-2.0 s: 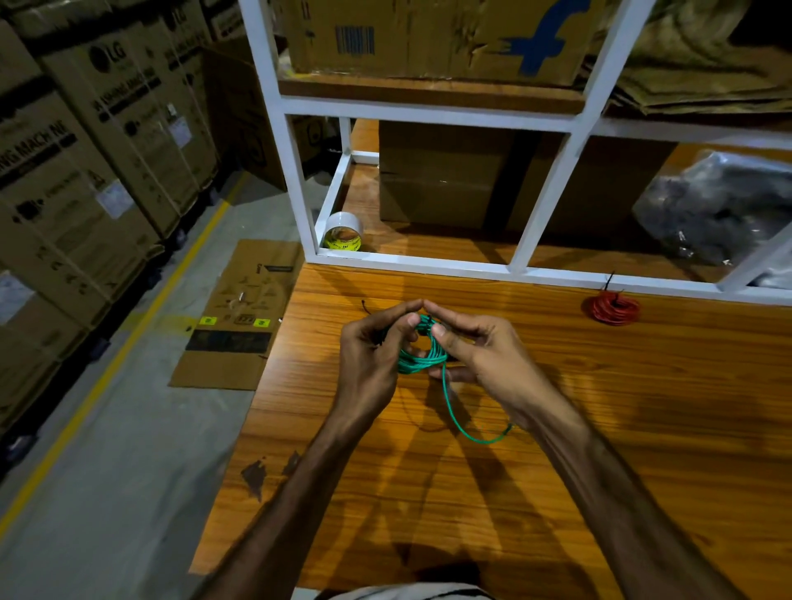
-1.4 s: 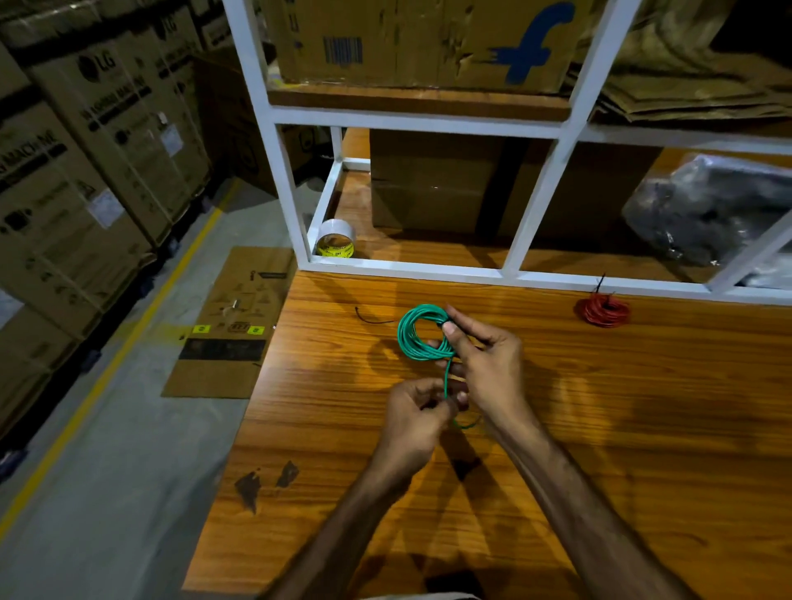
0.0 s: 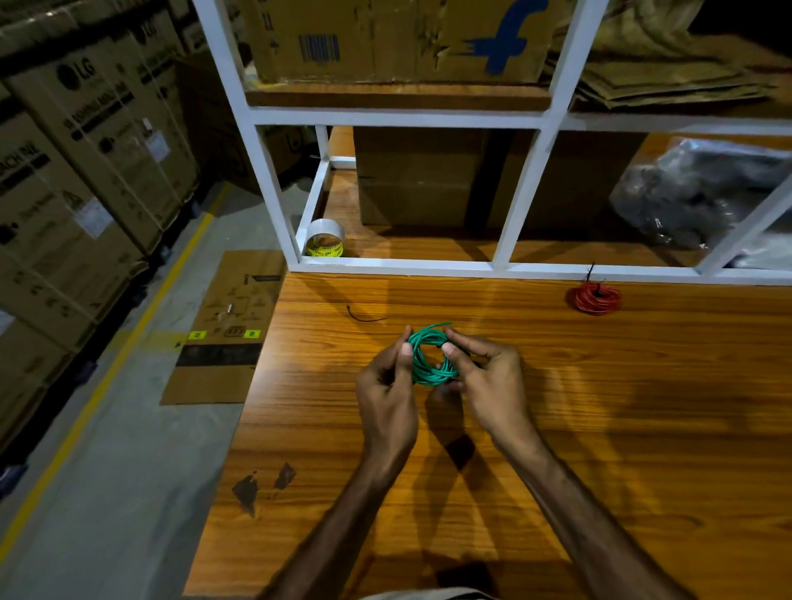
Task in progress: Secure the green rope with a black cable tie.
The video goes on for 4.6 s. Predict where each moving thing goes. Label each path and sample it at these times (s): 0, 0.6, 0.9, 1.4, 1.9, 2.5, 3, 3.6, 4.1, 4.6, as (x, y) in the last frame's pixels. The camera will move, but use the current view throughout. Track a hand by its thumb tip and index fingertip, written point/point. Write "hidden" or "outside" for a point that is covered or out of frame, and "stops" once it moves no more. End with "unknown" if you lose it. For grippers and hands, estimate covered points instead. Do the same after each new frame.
green rope coil: (431, 355) (423, 359) (425, 360) (423, 359) (422, 362) (421, 360) (415, 361) (430, 364) (435, 360) (427, 361)
black cable tie: hidden hidden hidden (438, 330) (433, 340) (427, 330) (415, 329) (428, 326) (426, 321) (416, 323)
left hand: (404, 343)/(408, 331) (400, 346)/(408, 328) (411, 346)/(418, 336) (407, 354)/(414, 335) (405, 363)/(415, 334) (403, 360)/(410, 334) (389, 344)/(402, 338) (412, 343)/(410, 341) (391, 334)/(390, 339) (408, 339)/(401, 343)
right hand: (447, 346)/(447, 328) (440, 355)/(441, 335) (442, 351)/(440, 331) (437, 350)/(446, 316) (436, 352)/(437, 322) (429, 348)/(432, 326) (414, 351)/(417, 335) (432, 345)/(431, 330) (433, 344)/(432, 321) (424, 347)/(424, 324)

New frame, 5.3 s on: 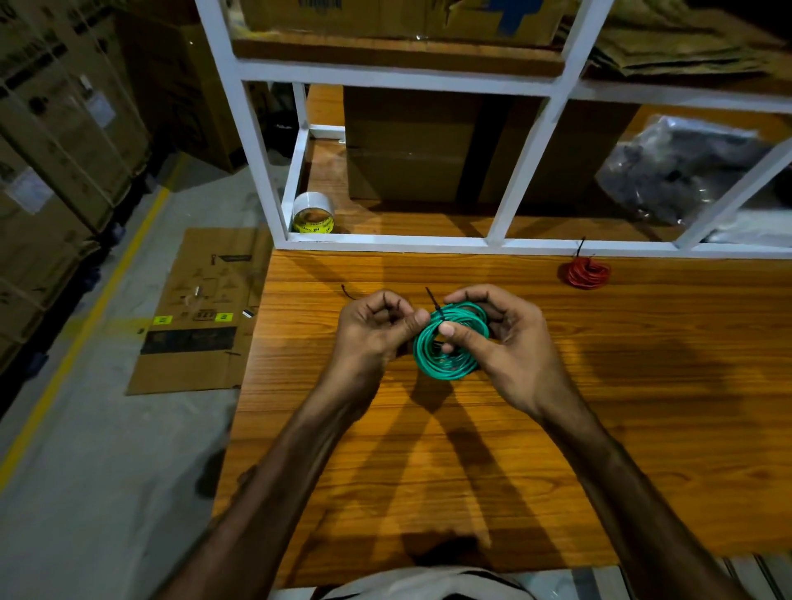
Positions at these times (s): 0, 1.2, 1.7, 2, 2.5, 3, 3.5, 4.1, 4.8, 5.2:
green rope coil: (452, 341) (472, 313) (468, 310) (470, 314) (467, 320) (467, 323) (460, 324) (460, 325) (435, 325) (428, 326)
black cable tie: (436, 304) (482, 272) (476, 271) (477, 276) (471, 280) (472, 281) (460, 285) (463, 283) (445, 285) (442, 283)
left hand: (435, 315)/(417, 319) (433, 342)/(430, 336) (424, 307)/(430, 283) (426, 304)/(431, 281) (428, 302)/(436, 293) (430, 299)/(436, 292) (430, 301)/(441, 299) (443, 296)/(450, 291) (417, 298)/(431, 300) (436, 297)/(434, 299)
right hand: (444, 329)/(450, 304) (478, 293)/(489, 283) (476, 294)/(485, 282) (475, 297)/(484, 282) (472, 304)/(480, 287) (473, 306)/(483, 287) (461, 311)/(477, 288) (458, 308)/(476, 294) (460, 293)/(455, 297) (458, 294)/(453, 298)

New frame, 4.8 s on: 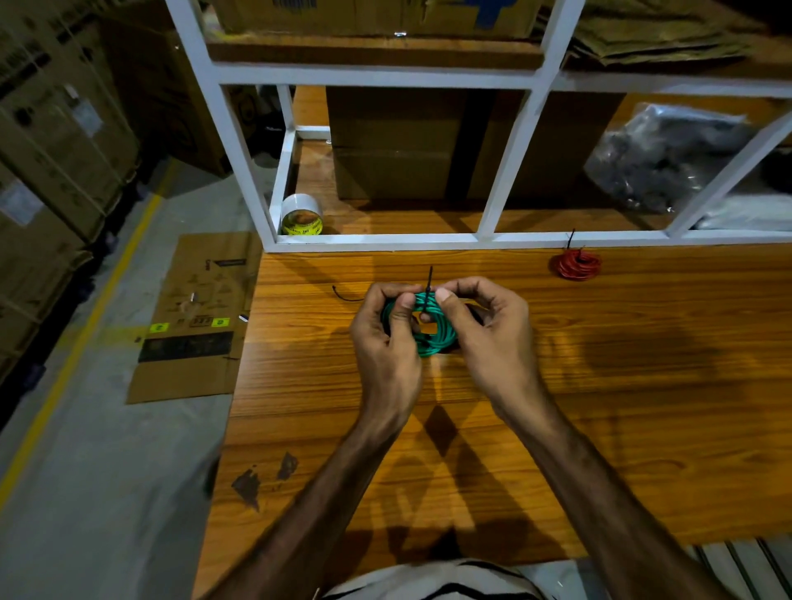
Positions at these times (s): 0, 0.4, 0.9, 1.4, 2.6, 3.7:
green rope coil: (421, 323) (414, 324) (413, 323) (419, 323) (430, 337) (458, 320)
black cable tie: (429, 282) (426, 281) (414, 277) (418, 281) (426, 293) (474, 298)
left hand: (403, 296)/(416, 298) (421, 295)/(419, 297) (416, 294)/(416, 293) (417, 294)/(413, 297) (421, 307)/(423, 313) (440, 325)/(434, 305)
right hand: (444, 290)/(440, 294) (442, 290)/(438, 295) (444, 290)/(439, 292) (437, 273)/(425, 286) (443, 281)/(437, 286) (481, 318)/(476, 307)

